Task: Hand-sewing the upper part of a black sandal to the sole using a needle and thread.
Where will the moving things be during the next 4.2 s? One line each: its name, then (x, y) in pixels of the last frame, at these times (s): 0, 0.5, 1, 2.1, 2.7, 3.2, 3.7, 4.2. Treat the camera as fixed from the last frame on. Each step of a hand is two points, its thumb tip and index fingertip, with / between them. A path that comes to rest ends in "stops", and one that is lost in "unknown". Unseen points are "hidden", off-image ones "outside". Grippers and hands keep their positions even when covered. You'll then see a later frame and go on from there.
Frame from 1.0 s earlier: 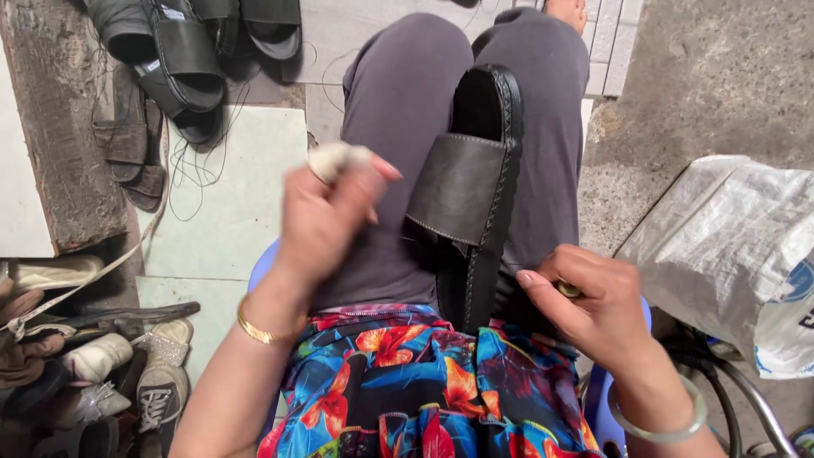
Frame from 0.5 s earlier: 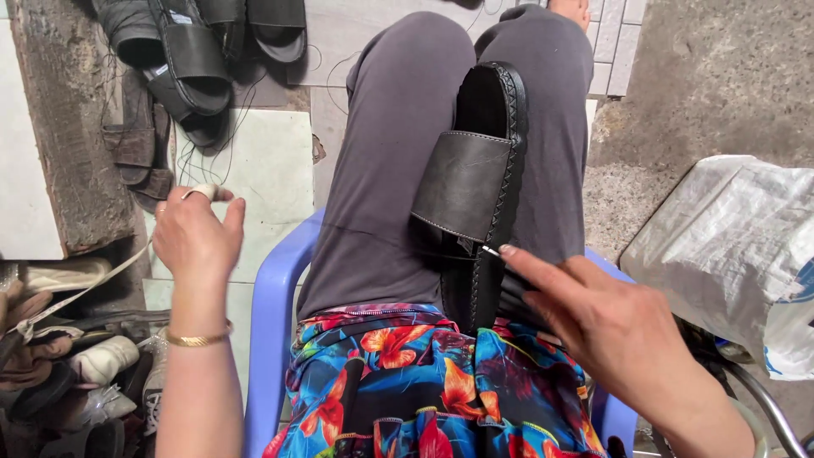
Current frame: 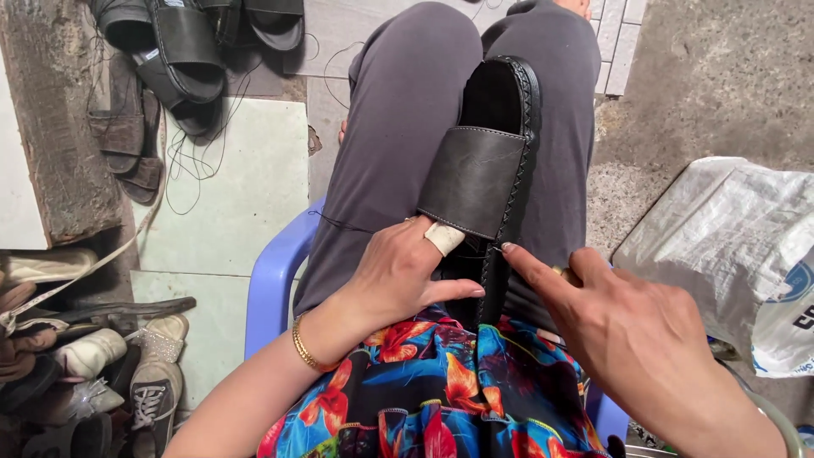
sewing awl with brass collar: (555, 271) (516, 261) (530, 265) (585, 291) (580, 292) (566, 272) (560, 268) (573, 263)
black sewing thread: (343, 225) (466, 261) (373, 215) (385, 227) (385, 197) (377, 164) (370, 139) (375, 210)
left hand: (483, 290)/(444, 244) (465, 266)/(441, 247) (462, 260)/(460, 192) (330, 192)/(288, 161) (469, 300)/(482, 278) (397, 231)/(426, 207) (301, 65)/(336, 66) (254, 160)/(275, 174)
right hand: (554, 302)/(516, 246) (512, 289)/(523, 274) (512, 271)/(513, 229) (580, 294)/(587, 302) (557, 299)/(543, 240) (543, 273)/(530, 242) (521, 254)/(548, 280) (574, 287)/(556, 242)

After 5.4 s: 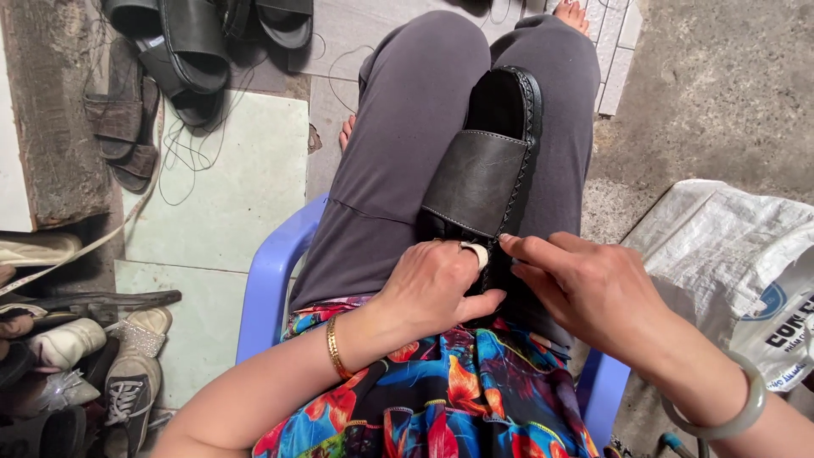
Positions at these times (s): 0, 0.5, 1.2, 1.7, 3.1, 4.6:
black slide sandal: (483, 191) (492, 197) (493, 197) (494, 196) (478, 186) (433, 219)
sewing awl with brass collar: (521, 258) (526, 256) (534, 255) hidden (557, 293) (489, 212)
black sewing thread: (369, 214) (403, 232) (475, 252) (493, 257) hidden (341, 205)
left hand: (500, 292)/(463, 277) (347, 224)/(333, 222) (465, 247)/(461, 200) (482, 264)/(498, 204) (495, 276)/(497, 179) (425, 289)/(396, 240)
right hand: (524, 270)/(508, 242) (526, 274)/(550, 271) (521, 261)/(521, 216) (567, 279)/(527, 210) (527, 286)/(533, 287) (479, 222)/(473, 193)

